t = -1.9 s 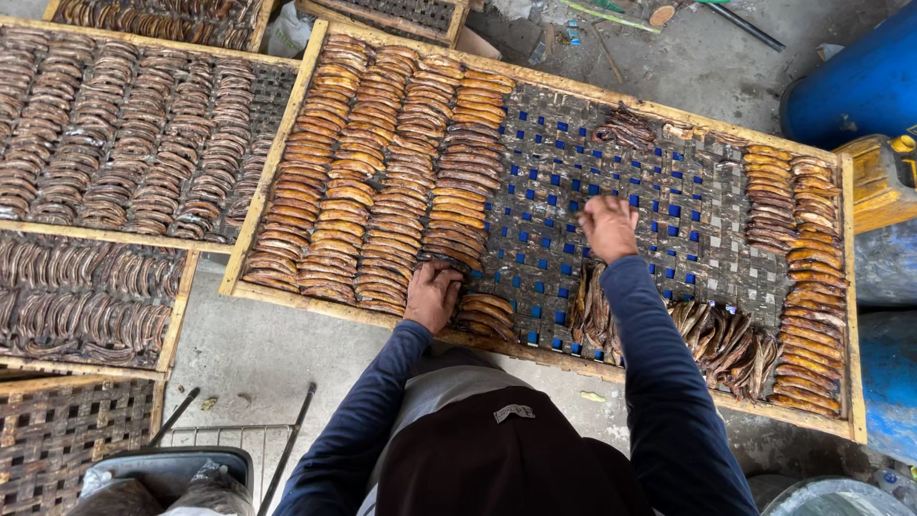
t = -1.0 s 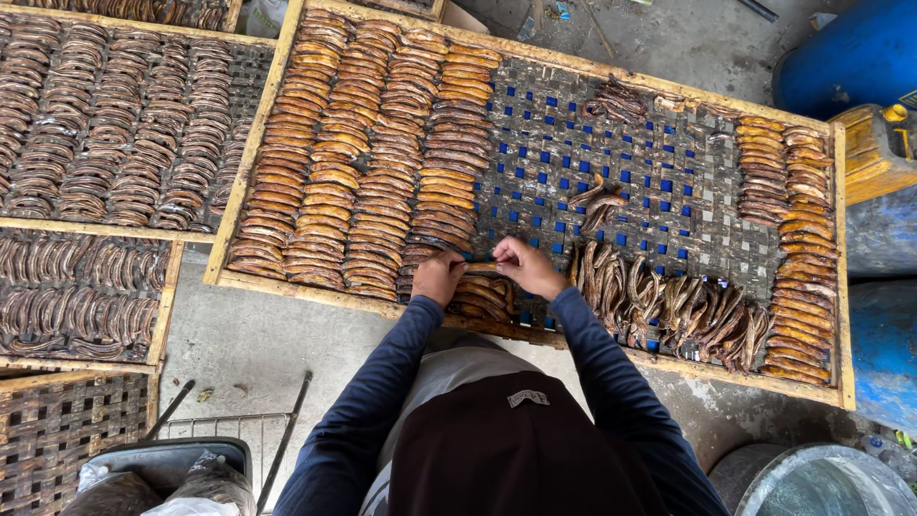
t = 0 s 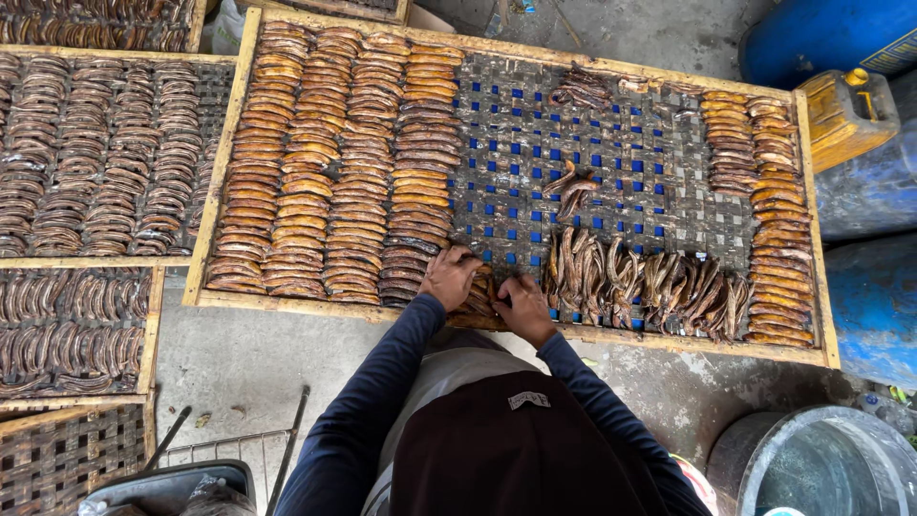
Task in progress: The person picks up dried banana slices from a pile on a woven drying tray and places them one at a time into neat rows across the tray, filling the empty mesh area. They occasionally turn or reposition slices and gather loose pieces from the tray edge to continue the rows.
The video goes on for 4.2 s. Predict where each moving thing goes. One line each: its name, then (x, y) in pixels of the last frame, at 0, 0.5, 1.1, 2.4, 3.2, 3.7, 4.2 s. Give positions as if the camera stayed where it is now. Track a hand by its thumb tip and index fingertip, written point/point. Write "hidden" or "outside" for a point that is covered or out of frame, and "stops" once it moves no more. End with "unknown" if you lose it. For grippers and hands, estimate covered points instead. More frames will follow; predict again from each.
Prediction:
golden-brown dried banana slice: (484, 272) (486, 272) (484, 272) (468, 255) (468, 265) stops
brown dried banana slice: hidden hidden hidden hidden (563, 183) (570, 167) (465, 253)
left hand: (472, 273)/(480, 262) (471, 273)/(480, 265) (460, 266)/(478, 246) (460, 250)/(459, 240) (451, 264)/(450, 257) (413, 272)/(413, 265) (446, 247)/(447, 236)
right hand: (490, 301)/(501, 289) (495, 296)/(499, 288) (495, 280)/(499, 269) (475, 265)/(480, 255) (528, 244)/(524, 240) (567, 163)/(567, 154) (481, 243)/(484, 235)

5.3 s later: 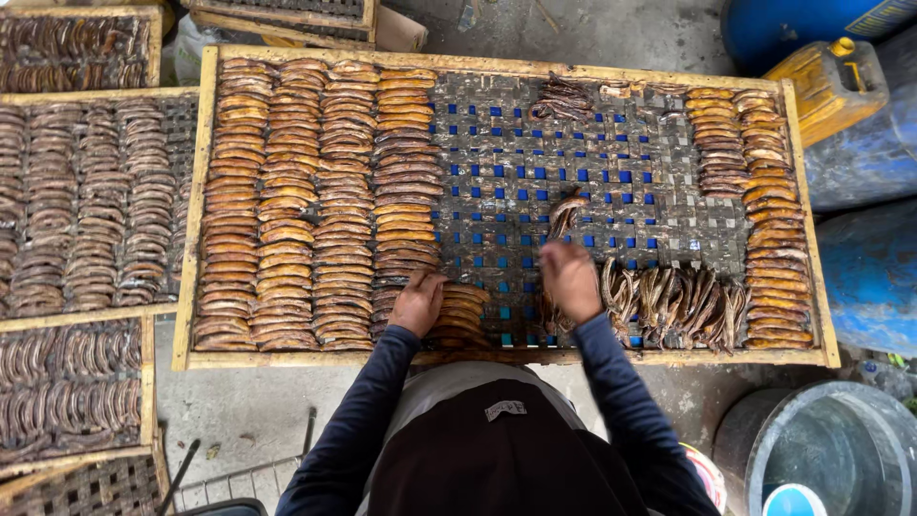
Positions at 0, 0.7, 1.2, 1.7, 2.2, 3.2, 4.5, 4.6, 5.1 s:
dark dried banana slice: hidden (529, 230) (470, 271) (468, 277) (464, 277) (464, 277) hidden hidden hidden
reddish-brown dried banana slice: hidden hidden (561, 216) (561, 216) (561, 216) (458, 258) (456, 250) (465, 243) (472, 261)
left hand: (441, 285)/(445, 276) (442, 276)/(438, 259) (448, 265)/(448, 253) (444, 271)/(444, 266) (419, 273)/(420, 266) (434, 240)/(435, 232) (433, 240)/(437, 232) (449, 238)/(453, 229) (459, 260)/(455, 252)
right hand: (544, 254)/(544, 250) (517, 229)/(518, 221) (485, 270)/(488, 262) (493, 284)/(493, 279) (574, 183)/(589, 177) (474, 260)/(469, 251) (477, 260)/(481, 241) (471, 255)/(473, 232) (485, 260)/(483, 252)

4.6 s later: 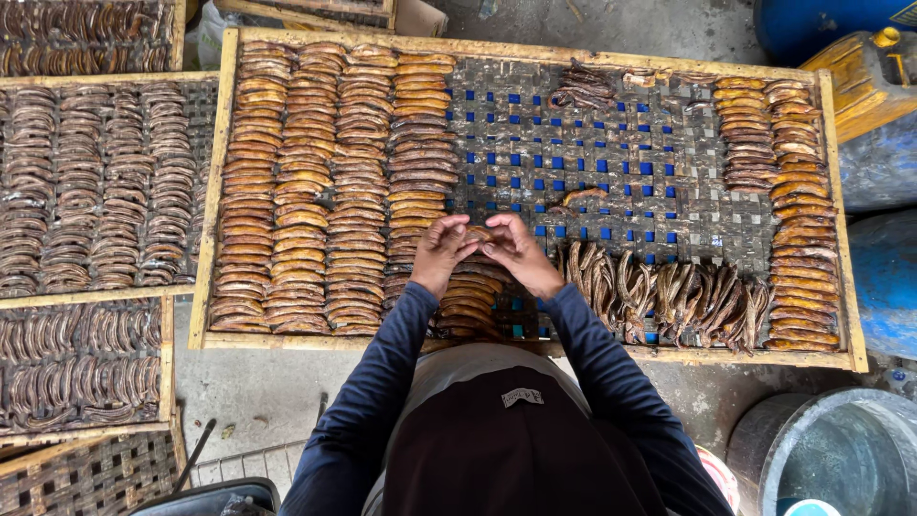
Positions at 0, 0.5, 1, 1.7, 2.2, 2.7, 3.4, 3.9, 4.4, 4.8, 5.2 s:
reddish-brown dried banana slice: (479, 234) (485, 252) (485, 252) (485, 252) hidden hidden hidden hidden hidden hidden hidden
curved dried banana slice: (583, 195) (583, 195) (576, 199) (467, 226) (490, 243) (476, 229) (487, 245) stops
left hand: (463, 227)/(467, 219) (472, 250)/(469, 243) (450, 256)/(449, 249) (460, 235)/(456, 219) (461, 244)/(481, 230) (485, 239)/(479, 227) (467, 240)/(464, 236) (455, 239)/(454, 232) (446, 276)/(445, 266) (477, 335)/(481, 321) (474, 331)/(475, 320)
right hand: (484, 245)/(488, 223) (499, 251)/(497, 243) (594, 197)/(584, 175) (478, 222)/(480, 216) (497, 233)/(501, 223) (482, 221)/(486, 212) (505, 239)/(512, 234) (559, 215)/(560, 202) (513, 304)/(514, 297) (511, 349)/(514, 338) (523, 342)/(523, 334)

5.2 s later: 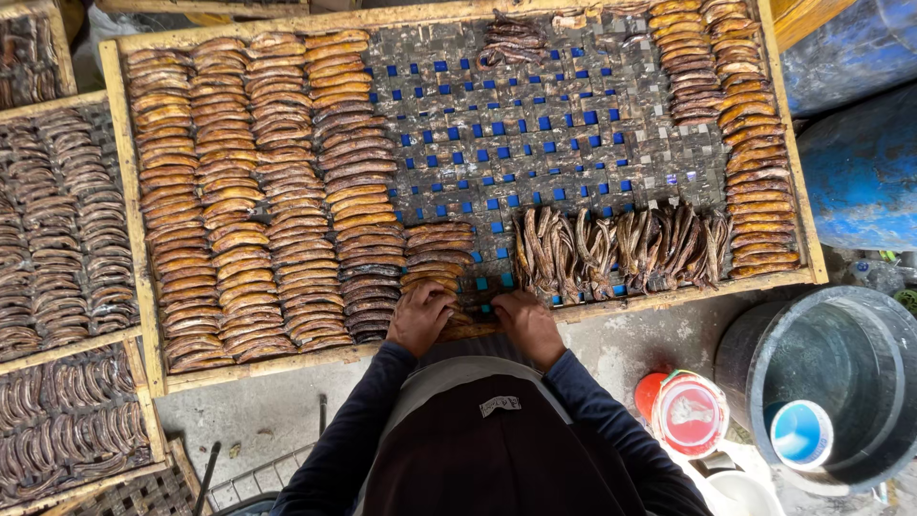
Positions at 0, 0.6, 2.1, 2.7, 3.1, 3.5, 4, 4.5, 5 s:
brown dried banana slice: hidden hidden hidden hidden (528, 224) (498, 235) (438, 202) stops
left hand: (451, 311)/(450, 300) (441, 294)/(442, 284) (417, 204)/(411, 199) (404, 212)/(403, 205) (411, 238)/(407, 232) (491, 255)/(484, 219) (413, 203)/(409, 194) (406, 206)/(406, 199) (460, 228)/(461, 220)
right hand: (501, 312)/(500, 304) (506, 217)/(512, 211) (456, 193)/(458, 186) (476, 203)/(473, 197) (522, 216)/(527, 210) (495, 222)/(496, 213) (455, 188)/(458, 179) (491, 184)/(490, 183) (514, 226)/(514, 225)

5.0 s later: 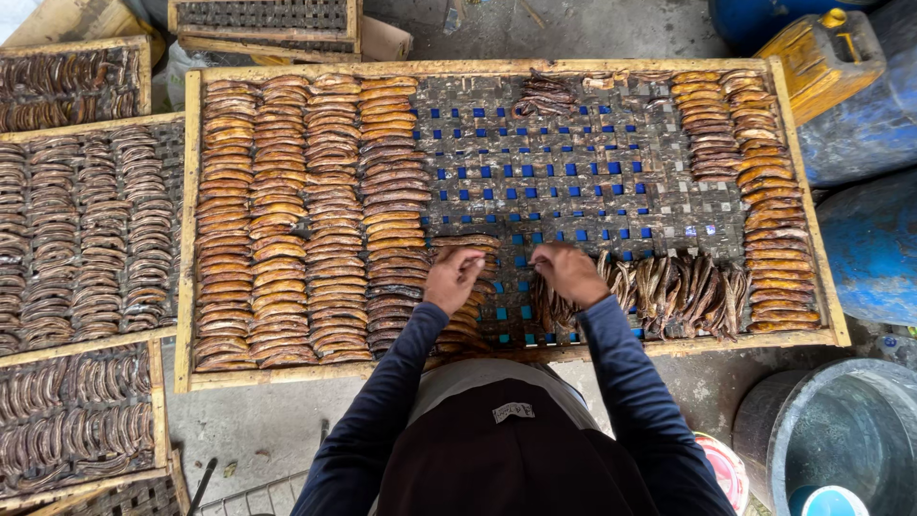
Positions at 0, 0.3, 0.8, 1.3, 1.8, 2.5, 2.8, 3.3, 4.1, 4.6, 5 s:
thin brown dried banana slice: (542, 275) (505, 255) (461, 231) (460, 235) (463, 234) (463, 234) hidden hidden hidden hidden hidden
pale brown dried banana slice: hidden hidden hidden hidden (562, 280) (456, 217) (450, 219) (460, 223) stops
pale dried banana slice: hidden hidden hidden hidden hidden hidden hidden hidden hidden (566, 273) (507, 230)
left hand: (482, 261)/(483, 254) (495, 249)/(510, 250) (441, 224)/(439, 217) (438, 232)/(437, 228) (454, 264)/(453, 259) (443, 222)/(440, 215) (433, 228)/(434, 218) (424, 271)/(424, 264) (304, 424)/(301, 421) (278, 449)/(276, 445) (256, 456)/(251, 455)
right hand: (534, 265)/(533, 264) (513, 244)/(509, 237) (473, 217)/(474, 208) (478, 222)/(480, 218) (560, 291)/(562, 274) (470, 214)/(464, 206) (471, 217)/(466, 214) (572, 285)/(567, 273) (618, 351)/(617, 335) (557, 276)/(552, 266) (522, 236)/(521, 224)

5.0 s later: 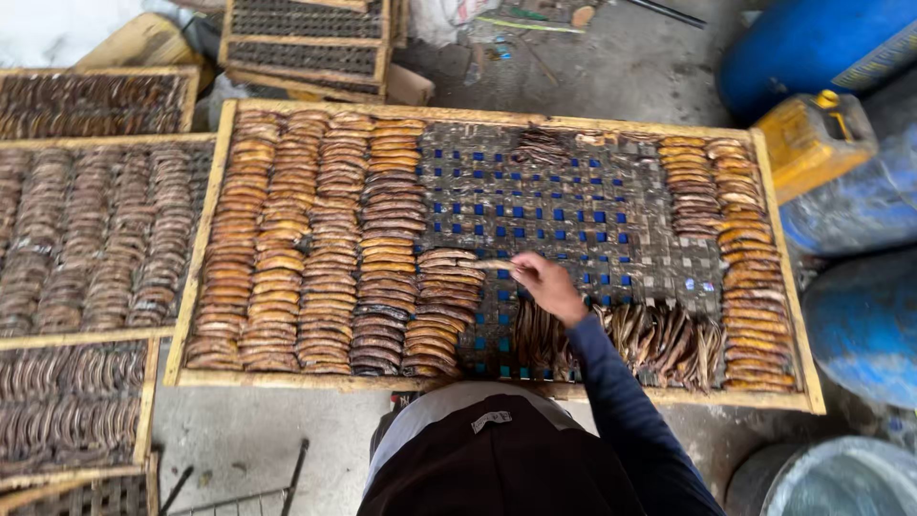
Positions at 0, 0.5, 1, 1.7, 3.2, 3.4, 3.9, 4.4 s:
pale dried banana slice: (490, 264) (434, 244) (438, 245) (448, 245) (448, 245) (448, 245) (448, 245) hidden
tan dried banana slice: hidden hidden hidden (529, 326) (451, 240) stops
golden dried banana slice: hidden hidden hidden hidden hidden hidden (533, 319) (481, 286)
left hand: (230, 464)/(226, 463) outside (260, 484)/(256, 487) (348, 451)/(346, 454) (431, 233)/(433, 230) (427, 248)/(427, 243) (451, 288)/(452, 280) (468, 274)/(486, 277)
right hand: (511, 272)/(511, 262) (443, 237)/(437, 226) (469, 249)/(441, 222) (522, 326)/(533, 309) (468, 236)/(469, 234) (511, 248)/(510, 242) (515, 310)/(532, 293) (488, 271)/(486, 262)

